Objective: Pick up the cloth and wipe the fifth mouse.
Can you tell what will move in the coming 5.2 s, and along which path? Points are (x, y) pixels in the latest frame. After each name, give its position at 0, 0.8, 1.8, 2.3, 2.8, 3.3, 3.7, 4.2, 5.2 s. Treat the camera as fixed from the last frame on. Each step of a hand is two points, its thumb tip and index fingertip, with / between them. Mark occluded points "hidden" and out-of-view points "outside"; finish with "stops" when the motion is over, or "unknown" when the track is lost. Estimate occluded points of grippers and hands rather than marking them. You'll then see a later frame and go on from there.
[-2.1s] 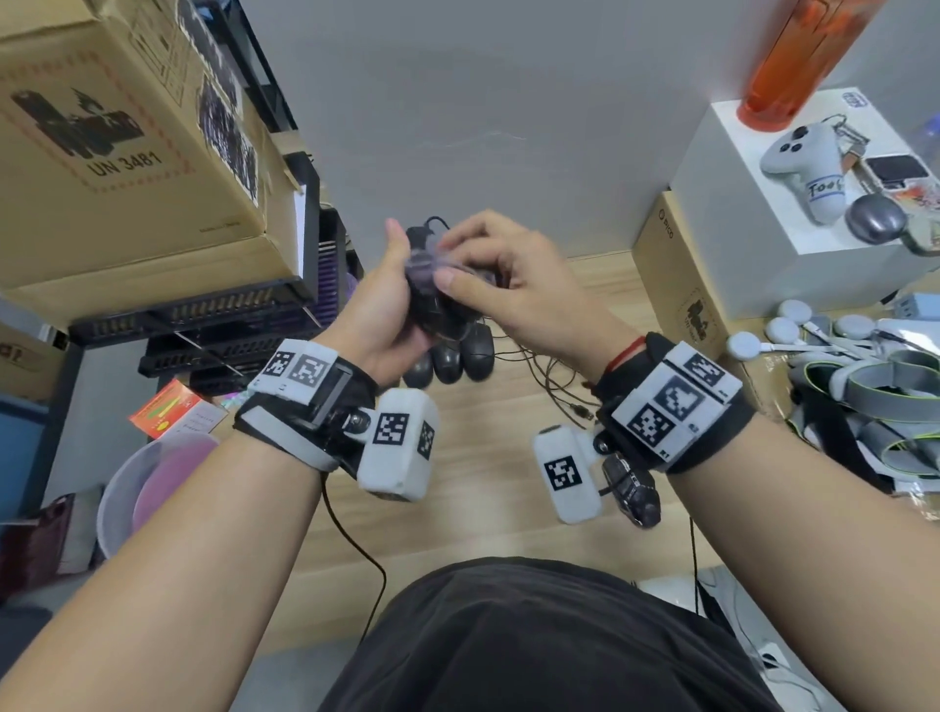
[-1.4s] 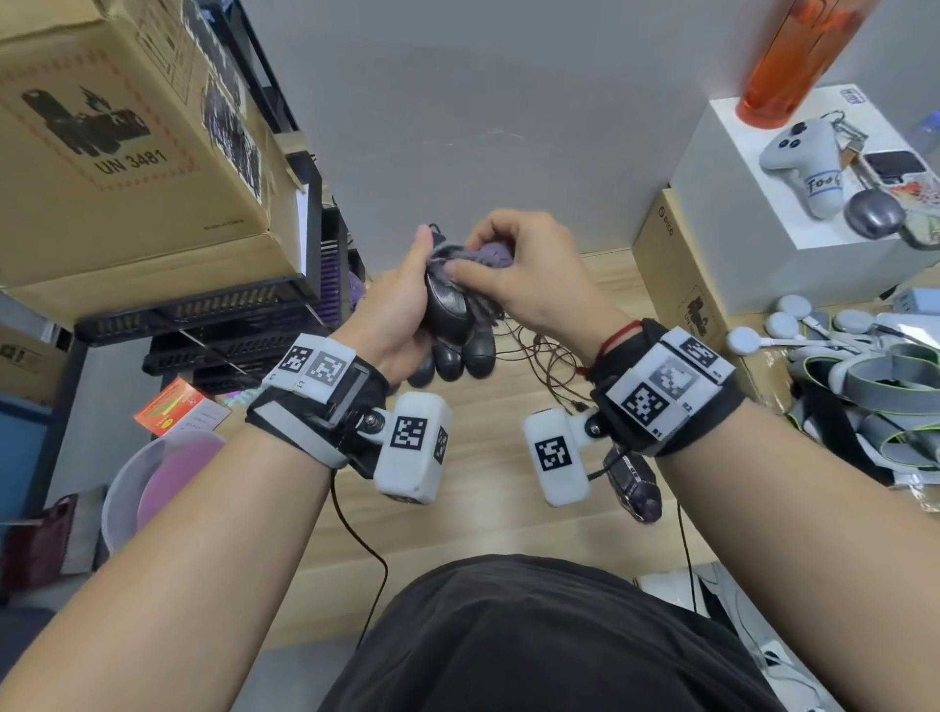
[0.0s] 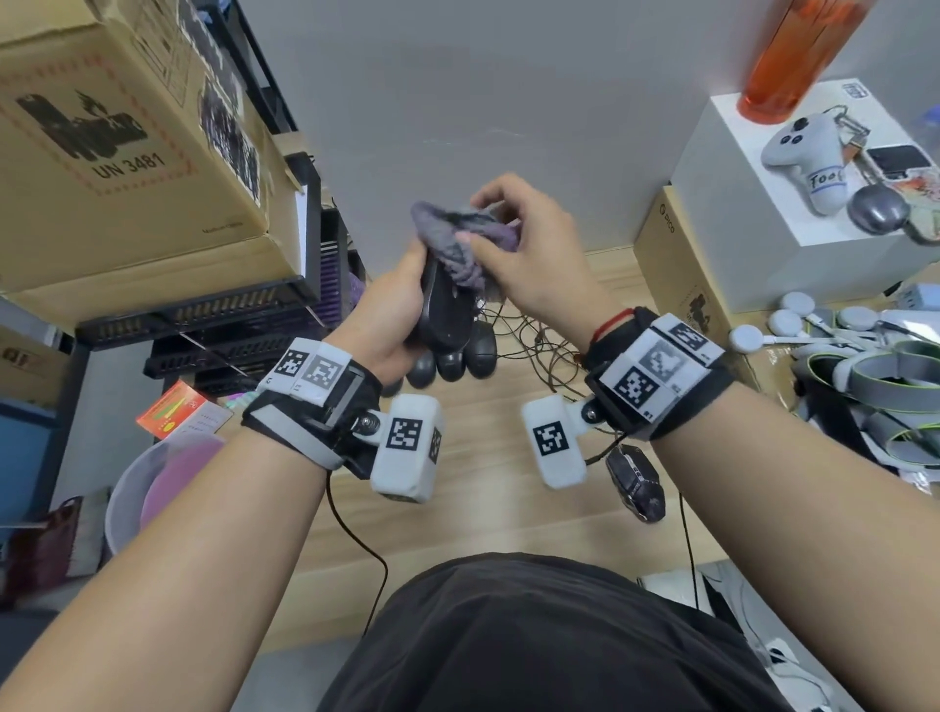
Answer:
purple-grey cloth: (458, 238) (473, 305) (452, 295) (482, 237) (498, 252) (492, 283) (490, 310) (492, 282) (479, 284)
plain black wired mouse: (445, 298) (422, 279) (440, 288) (461, 303) (466, 305) (446, 296) (446, 296) (459, 314) (454, 303)
left hand: (442, 221)/(497, 253) (393, 236)/(446, 264) (434, 226)/(481, 279) (423, 213)/(491, 282) (441, 218)/(487, 300) (413, 219)/(465, 282) (403, 230)/(465, 285) (436, 233)/(485, 308) (430, 251)/(469, 280)
right hand: (457, 242)/(469, 218) (470, 320)/(475, 301) (432, 314)/(449, 276) (466, 235)/(491, 228) (486, 239)/(508, 243) (471, 291)/(499, 282) (461, 328)/(470, 265) (470, 286)/(489, 268) (453, 279)/(478, 255)

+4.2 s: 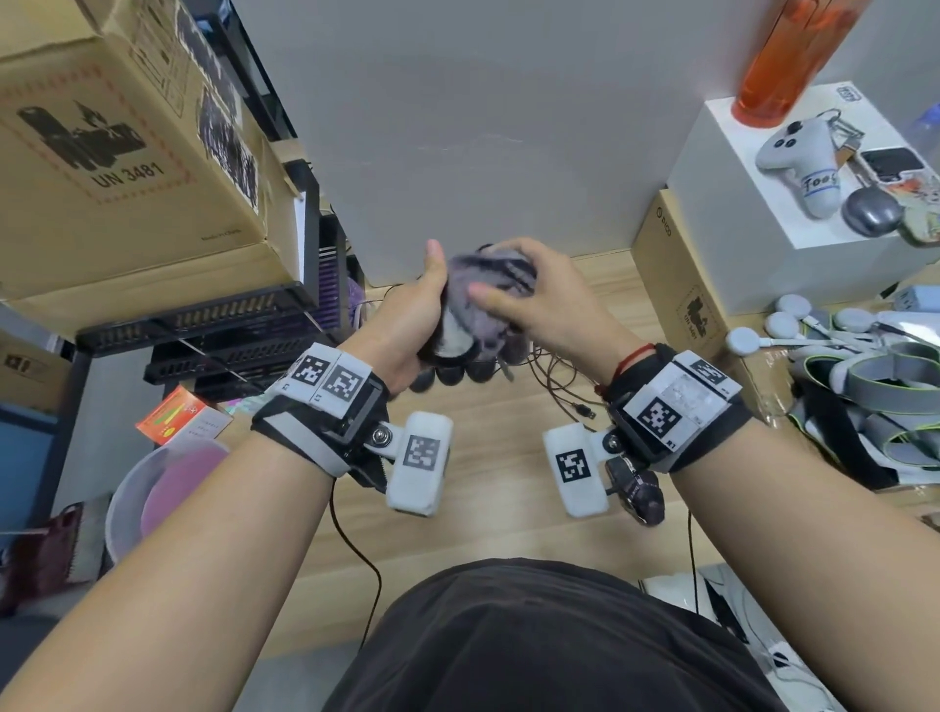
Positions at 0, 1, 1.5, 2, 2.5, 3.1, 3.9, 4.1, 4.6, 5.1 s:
purple-grey cloth: (488, 286) (475, 289) (482, 305) (495, 279) (510, 257) (502, 276) (600, 329) (591, 283) (499, 285) (601, 333)
plain black wired mouse: (455, 319) (450, 308) (440, 308) (444, 319) (446, 324) (439, 329) (383, 307) (392, 312) (444, 348) (380, 276)
left hand: (431, 238)/(481, 312) (426, 256)/(466, 284) (422, 261)/(456, 294) (441, 253)/(468, 292) (463, 258)/(458, 293) (450, 267)/(477, 274) (410, 238)/(417, 253) (415, 242)/(421, 264) (475, 262)/(484, 290) (365, 211)/(389, 223)
right hand: (466, 291)/(485, 273) (449, 284)/(473, 260) (459, 335)/(472, 270) (472, 279)/(498, 268) (508, 284)/(506, 241) (489, 299)/(482, 276) (611, 332)/(608, 323) (584, 280)/(588, 273) (482, 301)/(508, 296) (603, 344)/(601, 336)

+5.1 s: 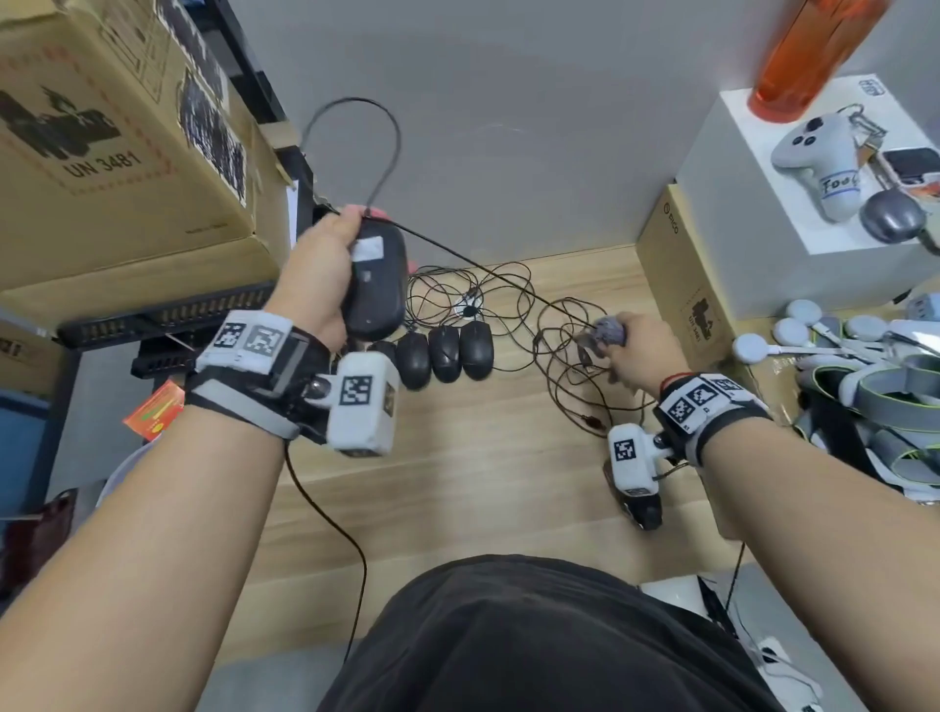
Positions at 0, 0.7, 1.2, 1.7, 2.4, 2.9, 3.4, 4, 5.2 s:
purple-grey cloth: (604, 336) (518, 253) (548, 277) (557, 273) (558, 325) (536, 356) (561, 364) (567, 343) (558, 378)
plain black wired mouse: (374, 277) (487, 349) (516, 353) (526, 377) (497, 317) (507, 312) (549, 320) (551, 305) (534, 338)
left hand: (358, 209)/(384, 222) (526, 311)/(524, 311) (569, 308)/(559, 313) (564, 333)/(553, 337) (503, 256)/(505, 271) (513, 265)/(509, 287) (498, 342)/(498, 343) (520, 360)/(526, 356) (499, 375)/(500, 359)
right hand: (606, 347)/(603, 340) (506, 261)/(505, 273) (539, 278)/(534, 286) (564, 273)/(553, 252) (513, 323)/(542, 340) (511, 333)/(509, 330) (537, 314)/(551, 335) (549, 297)/(552, 317) (532, 334)/(538, 350)

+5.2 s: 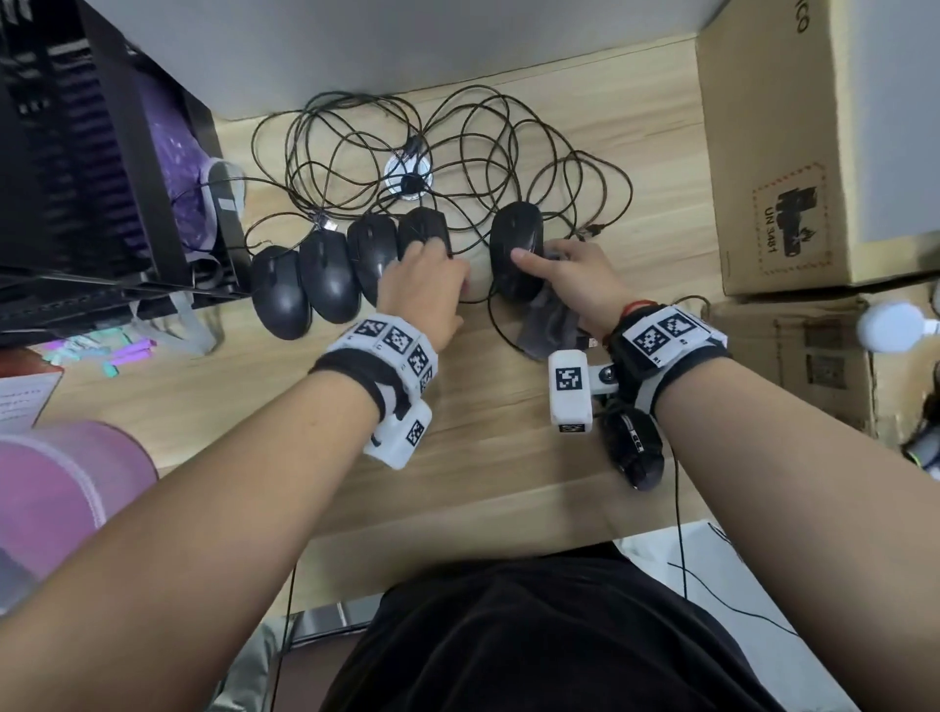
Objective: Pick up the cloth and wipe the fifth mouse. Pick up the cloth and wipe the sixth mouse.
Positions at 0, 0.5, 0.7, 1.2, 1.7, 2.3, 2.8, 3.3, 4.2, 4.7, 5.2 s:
purple-grey cloth: (549, 320) (549, 321) (563, 319) (545, 333) (536, 334) (522, 322) (520, 332) (548, 340) (639, 394) (628, 406) (659, 426)
plain black wired mouse: (515, 251) (515, 255) (523, 260) (492, 287) (480, 280) (466, 246) (477, 252) (485, 258) (507, 342) stops
black gaming mouse with silver trim: (633, 446) (633, 446) (633, 446) (633, 446) (633, 446) (633, 446) (633, 446) (633, 446) (631, 444) (621, 447) (603, 462)
left hand: (461, 311)/(462, 282) (442, 265)/(454, 263) (438, 188)/(444, 184) (442, 276)/(434, 167) (435, 260)/(434, 174) (408, 218)/(381, 135) (508, 265)/(444, 167) (502, 271)/(469, 214) (562, 382)/(534, 354) (568, 434)/(542, 420) (589, 402)/(642, 416)
right hand: (512, 250)/(521, 267) (513, 259)/(516, 272) (530, 267)/(527, 284) (481, 291)/(507, 308) (471, 277)/(490, 296) (476, 244)/(502, 264) (506, 298)/(514, 290) (549, 296)/(563, 301) (620, 437)/(637, 396) (596, 455)/(644, 397) (592, 491)/(604, 449)

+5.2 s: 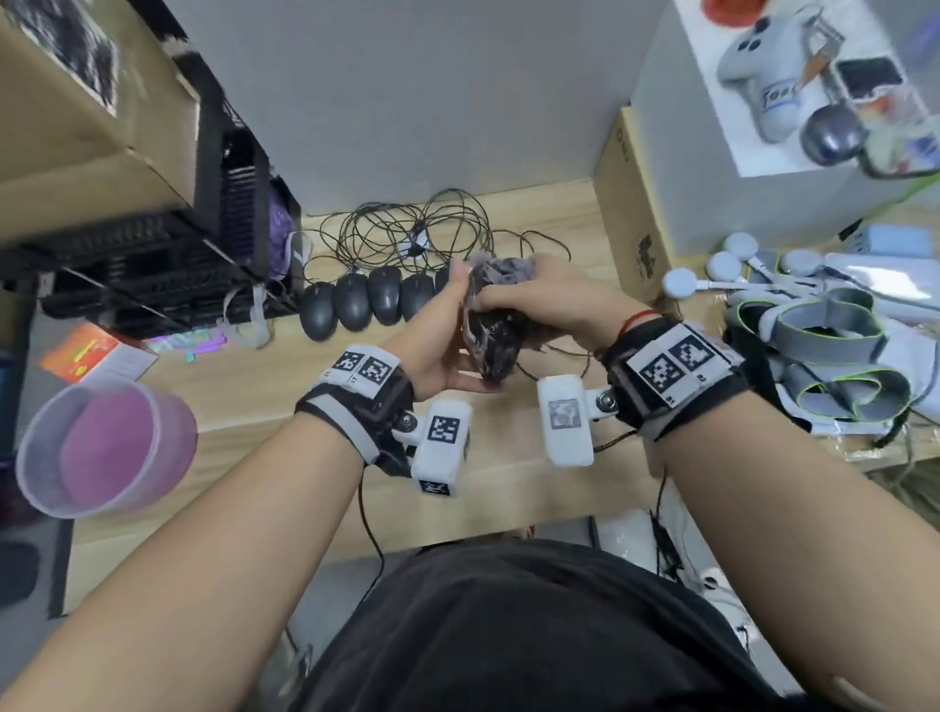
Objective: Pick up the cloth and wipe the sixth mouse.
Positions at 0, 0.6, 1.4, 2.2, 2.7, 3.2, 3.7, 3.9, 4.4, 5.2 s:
purple-grey cloth: (502, 273) (389, 272) (434, 273) (472, 242) (475, 204) (470, 191) (494, 167) (467, 218) (461, 170) (438, 210)
black gaming mouse with silver trim: (495, 335) (372, 298) (421, 273) (419, 208) (451, 222) (467, 238) (457, 232) (434, 224) (451, 252) (435, 248)
left hand: (463, 253)/(513, 301) (338, 203)/(433, 260) (376, 191)/(476, 242) (366, 142)/(470, 192) (390, 133)/(499, 192) (437, 134)/(510, 184) (445, 138)/(507, 206) (430, 129)/(503, 201) (429, 134)/(501, 215) (425, 140)/(475, 194)
right hand: (469, 306)/(483, 301) (370, 293)/(392, 261) (435, 324)/(464, 290) (452, 265)/(475, 228) (445, 201)/(457, 179) (440, 209)/(467, 181) (460, 179)/(485, 167) (445, 234)/(454, 205) (437, 190)/(462, 170) (430, 228)/(424, 219)

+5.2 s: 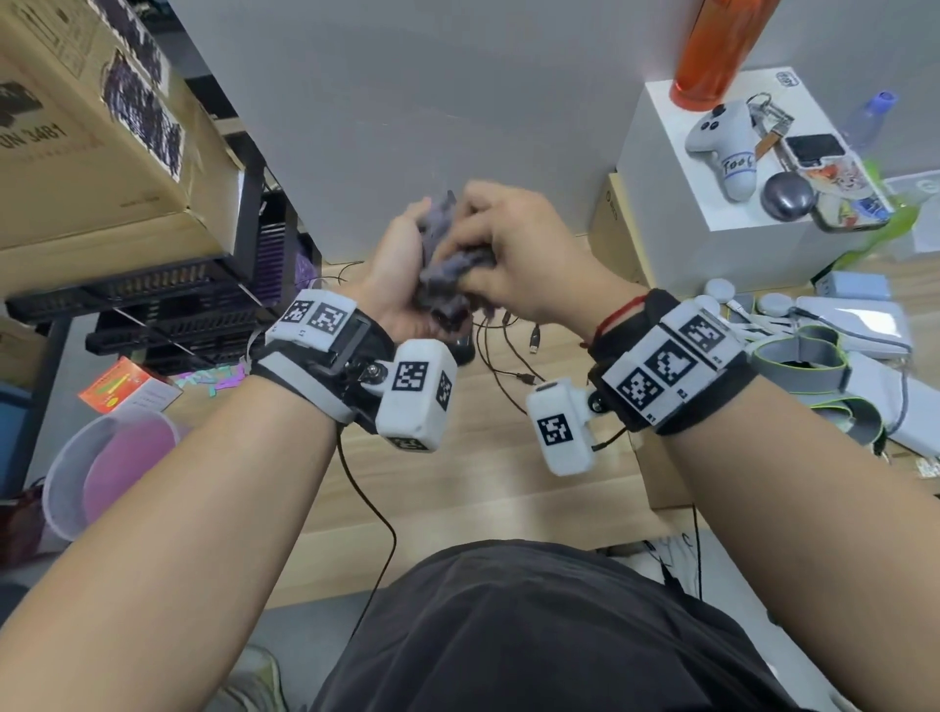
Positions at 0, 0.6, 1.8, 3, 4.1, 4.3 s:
purple-grey cloth: (448, 257) (472, 215) (472, 231) (511, 202) (495, 215) (510, 207)
black gaming mouse with silver trim: (445, 286) (461, 277) (455, 286) (463, 255) (448, 237) (456, 236)
left hand: (438, 202)/(479, 244) (415, 164)/(503, 260) (427, 192)/(506, 251) (439, 189)/(494, 242) (448, 176)/(496, 212) (449, 174)/(494, 216)
right hand: (441, 271)/(436, 264) (455, 211)/(458, 197) (442, 251)/(444, 227) (487, 195)/(504, 175) (470, 206)/(507, 194) (485, 188)/(517, 183)

